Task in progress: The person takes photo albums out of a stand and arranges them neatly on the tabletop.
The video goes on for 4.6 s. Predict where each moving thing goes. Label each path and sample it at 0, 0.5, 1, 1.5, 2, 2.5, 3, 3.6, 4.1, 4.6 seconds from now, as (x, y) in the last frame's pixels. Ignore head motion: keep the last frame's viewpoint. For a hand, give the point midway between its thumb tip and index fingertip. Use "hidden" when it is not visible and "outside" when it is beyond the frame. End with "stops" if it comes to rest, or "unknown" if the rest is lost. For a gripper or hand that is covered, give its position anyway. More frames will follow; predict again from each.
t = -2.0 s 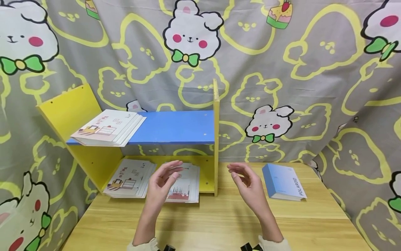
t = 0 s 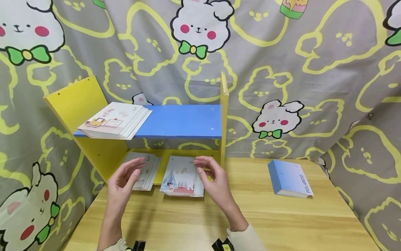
left hand: (136, 167) (118, 166) (105, 163) (90, 157) (85, 152) (79, 145) (78, 140) (79, 132) (81, 128) (85, 126)
right hand: (196, 165) (182, 164) (170, 164) (165, 158) (159, 157) (150, 153) (143, 147) (136, 141) (132, 138) (130, 133)

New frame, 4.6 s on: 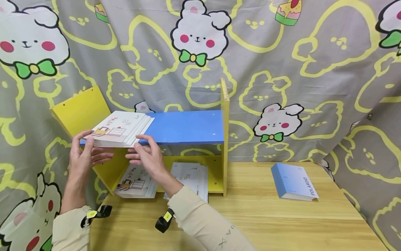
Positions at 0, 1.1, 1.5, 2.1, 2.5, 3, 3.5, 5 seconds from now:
white photo album with room illustration: (120, 128) (118, 129) (119, 132) (117, 136) (118, 137) (119, 138) (126, 142) (142, 149)
left hand: (89, 134) (90, 136) (90, 139) (90, 148) (90, 151) (91, 156) (100, 161) (120, 170)
right hand: (133, 139) (130, 142) (132, 148) (133, 149) (132, 151) (138, 151) (147, 154) (158, 162)

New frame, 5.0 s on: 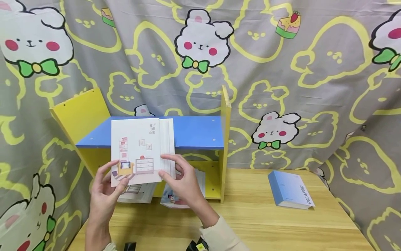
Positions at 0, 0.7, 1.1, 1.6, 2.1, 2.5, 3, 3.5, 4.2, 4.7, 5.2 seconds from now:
white photo album with room illustration: (143, 151) (154, 152) (157, 152) (164, 155) (173, 157) (179, 158) (186, 158) (194, 159) (204, 159) (213, 159) (222, 158)
left hand: (119, 173) (132, 173) (135, 173) (143, 176) (152, 178) (158, 178) (164, 179) (172, 180) (183, 180) (193, 179) (202, 178)
right hand: (159, 165) (170, 167) (176, 168) (185, 170) (194, 173) (200, 174) (207, 176) (216, 178) (226, 178) (235, 177) (245, 177)

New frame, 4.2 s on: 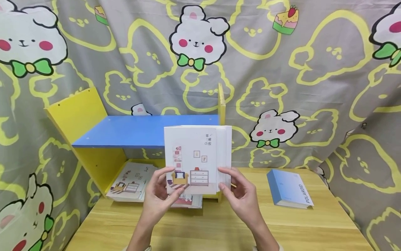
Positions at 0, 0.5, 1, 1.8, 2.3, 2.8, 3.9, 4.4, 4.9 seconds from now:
white photo album with room illustration: (198, 159) (207, 159) (217, 158) (229, 156) (236, 156) (246, 155) (261, 153) stops
left hand: (177, 181) (187, 179) (196, 178) (208, 176) (216, 175) (224, 174) (238, 171) stops
right hand: (220, 178) (230, 177) (239, 177) (253, 176) (261, 176) (270, 174) (286, 173) stops

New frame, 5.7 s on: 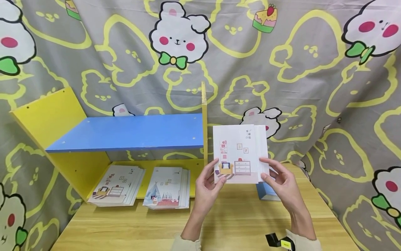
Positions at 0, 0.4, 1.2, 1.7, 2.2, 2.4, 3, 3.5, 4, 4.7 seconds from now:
white photo album with room illustration: (241, 154) (241, 155) (239, 158) (239, 160) (238, 163) (238, 163) (237, 166) (237, 168) (237, 170) (236, 173)
left hand: (222, 170) (223, 170) (224, 172) (224, 173) (223, 175) (224, 176) (223, 177) (223, 178) (223, 181) (223, 183)
right hand: (263, 169) (263, 169) (260, 170) (259, 172) (258, 174) (258, 174) (256, 176) (255, 177) (255, 179) (254, 181)

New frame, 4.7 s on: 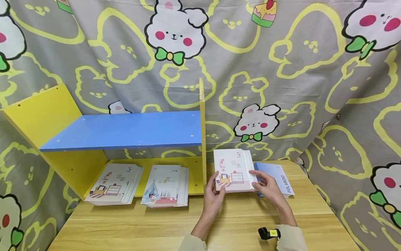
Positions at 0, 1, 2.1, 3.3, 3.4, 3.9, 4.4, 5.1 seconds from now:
white photo album with room illustration: (235, 170) (233, 174) (233, 177) stops
right hand: (253, 179) (250, 182) (250, 185) stops

